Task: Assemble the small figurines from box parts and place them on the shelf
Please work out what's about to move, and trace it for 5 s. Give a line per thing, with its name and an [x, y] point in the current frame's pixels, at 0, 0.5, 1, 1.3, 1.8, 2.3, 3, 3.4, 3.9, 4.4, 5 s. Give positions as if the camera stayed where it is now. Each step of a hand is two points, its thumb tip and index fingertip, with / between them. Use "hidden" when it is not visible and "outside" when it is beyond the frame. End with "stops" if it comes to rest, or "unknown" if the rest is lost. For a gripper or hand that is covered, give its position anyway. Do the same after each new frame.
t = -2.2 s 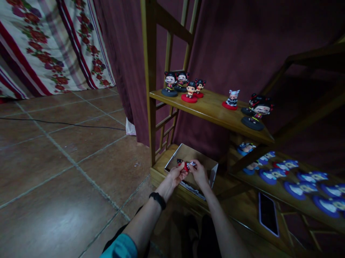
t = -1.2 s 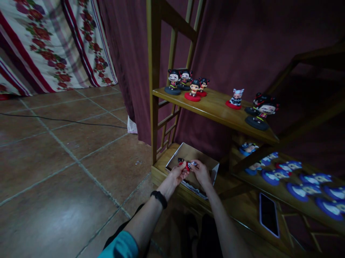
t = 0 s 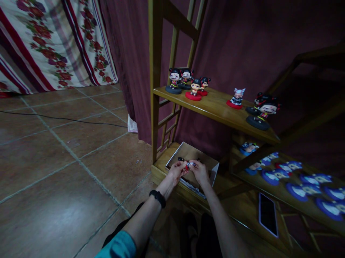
small white cat figurine: [189, 165] [189, 163] [186, 162] [185, 165] [183, 195] [181, 215] [181, 210] [184, 215] [183, 216] [181, 209] [184, 211]
round red figurine base: [186, 168] [186, 167] [185, 168] [184, 171] [183, 203] [180, 224] [180, 217] [184, 208] [184, 211] [181, 216] [184, 214]
left hand: [187, 162]/[187, 166] [187, 161]/[185, 163] [185, 162]/[184, 163] [184, 166]/[184, 165] [181, 195]/[182, 193] [182, 219]/[182, 212] [180, 212]/[180, 205] [184, 219]/[184, 206] [183, 215]/[185, 208] [180, 207]/[182, 208] [182, 214]/[183, 206]
right hand: [190, 166]/[189, 162] [191, 164]/[189, 159] [188, 165]/[186, 160] [187, 168]/[185, 163] [196, 202]/[191, 191] [184, 221]/[184, 212] [187, 216]/[185, 207] [192, 219]/[192, 210] [194, 218]/[190, 207] [189, 213]/[187, 205] [189, 222]/[189, 209]

